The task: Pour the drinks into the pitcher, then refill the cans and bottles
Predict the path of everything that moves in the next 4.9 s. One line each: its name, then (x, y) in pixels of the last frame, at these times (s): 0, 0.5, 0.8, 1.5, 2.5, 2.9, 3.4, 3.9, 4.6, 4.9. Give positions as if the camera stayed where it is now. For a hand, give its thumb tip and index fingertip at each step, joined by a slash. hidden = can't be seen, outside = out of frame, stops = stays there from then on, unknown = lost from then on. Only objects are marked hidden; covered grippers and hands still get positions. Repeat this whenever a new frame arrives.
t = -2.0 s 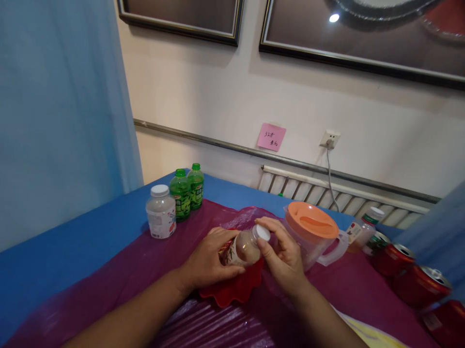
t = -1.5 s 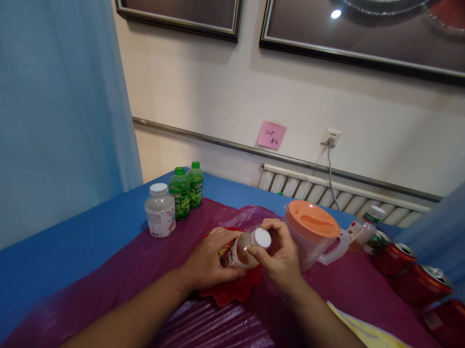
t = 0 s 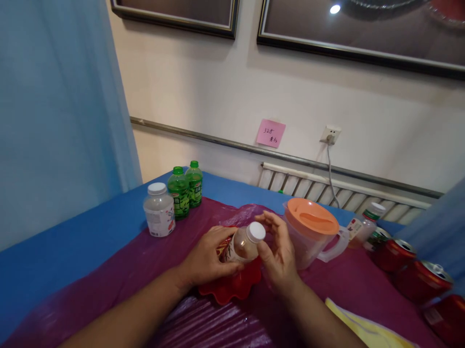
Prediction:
clear bottle with leaf-print label and white cap: (242, 246) (243, 250) (242, 241) (389, 278) (380, 245) stops
clear bottle with white and pink label: (159, 212) (159, 212) (159, 212) (159, 212) (159, 212) (159, 212) (159, 212) (186, 209) (243, 238) (240, 234)
white bottle cap: (157, 189) (157, 189) (157, 189) (157, 189) (157, 189) (157, 189) (180, 196) (204, 204) (262, 247) (259, 242)
left hand: (242, 269)/(243, 234) (242, 275)/(245, 240) (236, 257)/(236, 224) (232, 235)/(231, 213) (232, 236)/(235, 224) (229, 239)/(234, 228) unknown
right hand: (257, 241)/(264, 217) (255, 241)/(262, 228) (238, 252)/(249, 219) (403, 262)/(407, 242) (389, 248)/(405, 246) (285, 309)/(277, 279) (150, 207)/(143, 188) (196, 212)/(200, 199) (257, 257)/(267, 238) (260, 251)/(264, 235)

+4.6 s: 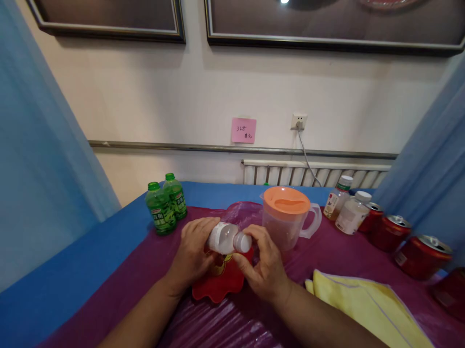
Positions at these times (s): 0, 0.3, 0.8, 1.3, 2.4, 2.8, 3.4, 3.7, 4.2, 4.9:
clear bottle with white and pink label: (227, 239) (224, 236) (224, 236) (223, 236) (223, 235) (221, 234) (207, 226) (215, 230) (223, 234) (225, 236)
white bottle cap: (245, 243) (242, 239) (243, 240) (242, 241) (243, 239) (239, 241) (242, 272) (264, 299) (266, 303) (266, 303)
left hand: (220, 247)/(220, 222) (219, 243)/(218, 219) (218, 244)/(218, 221) (219, 243)/(218, 221) (215, 241)/(218, 218) (217, 240)/(216, 218) (218, 237)/(206, 223) (222, 241)/(210, 222) (226, 249)/(219, 226) (224, 253)/(217, 226)
right hand: (239, 253)/(244, 233) (241, 247)/(243, 231) (242, 248)/(243, 231) (243, 248)/(240, 231) (239, 248)/(242, 226) (245, 251)/(234, 236) (241, 277)/(244, 271) (266, 313)/(267, 306) (319, 216)/(321, 211) (300, 176)/(313, 191)

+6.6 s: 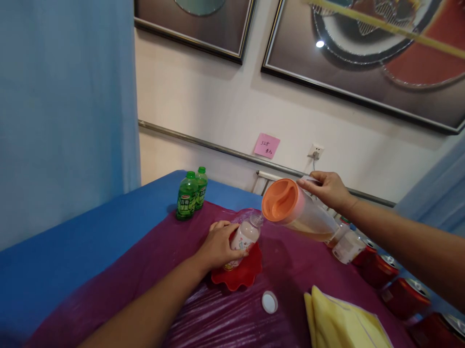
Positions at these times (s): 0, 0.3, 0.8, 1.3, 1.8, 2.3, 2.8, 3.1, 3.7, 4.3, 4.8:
right hand: (296, 182)/(318, 190) (296, 182)/(318, 189) (297, 180)/(321, 187) (299, 180)/(323, 187) (299, 180)/(323, 187) (300, 180)/(325, 187) (300, 181)/(324, 187) (300, 180)/(325, 187) (302, 180)/(326, 187) stops

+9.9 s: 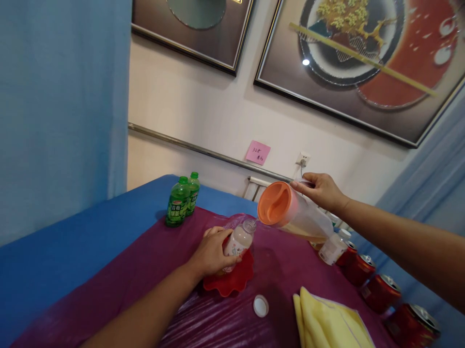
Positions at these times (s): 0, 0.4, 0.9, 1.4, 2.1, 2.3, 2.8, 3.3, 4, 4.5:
clear pitcher with orange lid: (294, 212) (293, 211) (294, 212) (294, 212) (295, 212) (295, 212) (294, 213) (294, 213) (284, 222) (284, 230)
left hand: (239, 261)/(236, 234) (239, 261)/(236, 235) (239, 260)/(236, 234) (239, 260)/(237, 234) (239, 261)/(237, 234) (239, 261)/(237, 234) (239, 261)/(236, 233) (239, 261)/(237, 235) (238, 251)/(235, 225) (238, 249)/(233, 225)
right hand: (290, 184)/(313, 190) (290, 183)/(313, 190) (290, 183)/(313, 189) (291, 183)/(313, 189) (292, 184)/(315, 190) (291, 184)/(314, 191) (291, 185)/(313, 192) (290, 186)/(312, 193) (308, 194)/(313, 211) (304, 203)/(312, 220)

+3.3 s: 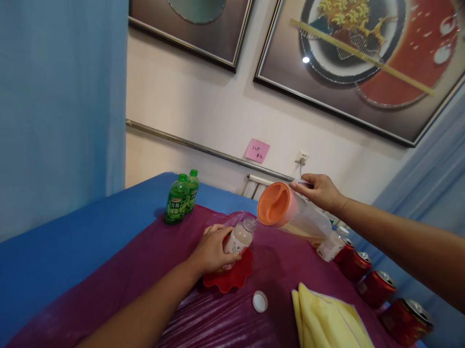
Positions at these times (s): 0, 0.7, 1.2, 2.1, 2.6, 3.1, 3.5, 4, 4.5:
clear pitcher with orange lid: (293, 211) (283, 220) (283, 227) (286, 212) stops
left hand: (239, 258)/(236, 232) (238, 249)/(234, 223) (237, 246)/(232, 223) (240, 256)/(238, 228) stops
right hand: (289, 184)/(311, 191) (307, 192)/(312, 209) (303, 201)/(310, 218) (291, 183)/(308, 193) (289, 186)/(309, 192) (290, 185)/(312, 190) (288, 186)/(310, 191) stops

